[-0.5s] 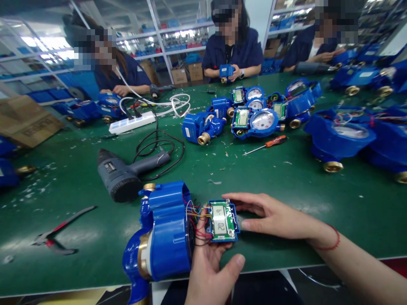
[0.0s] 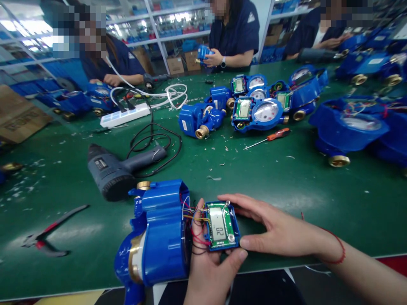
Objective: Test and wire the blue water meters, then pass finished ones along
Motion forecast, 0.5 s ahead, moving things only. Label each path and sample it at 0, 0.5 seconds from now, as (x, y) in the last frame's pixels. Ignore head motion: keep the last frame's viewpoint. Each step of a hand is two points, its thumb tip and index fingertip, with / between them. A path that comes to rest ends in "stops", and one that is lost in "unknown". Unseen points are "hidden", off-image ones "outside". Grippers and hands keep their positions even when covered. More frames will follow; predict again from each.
right hand: (241, 246)/(221, 200) (264, 170)/(251, 159)

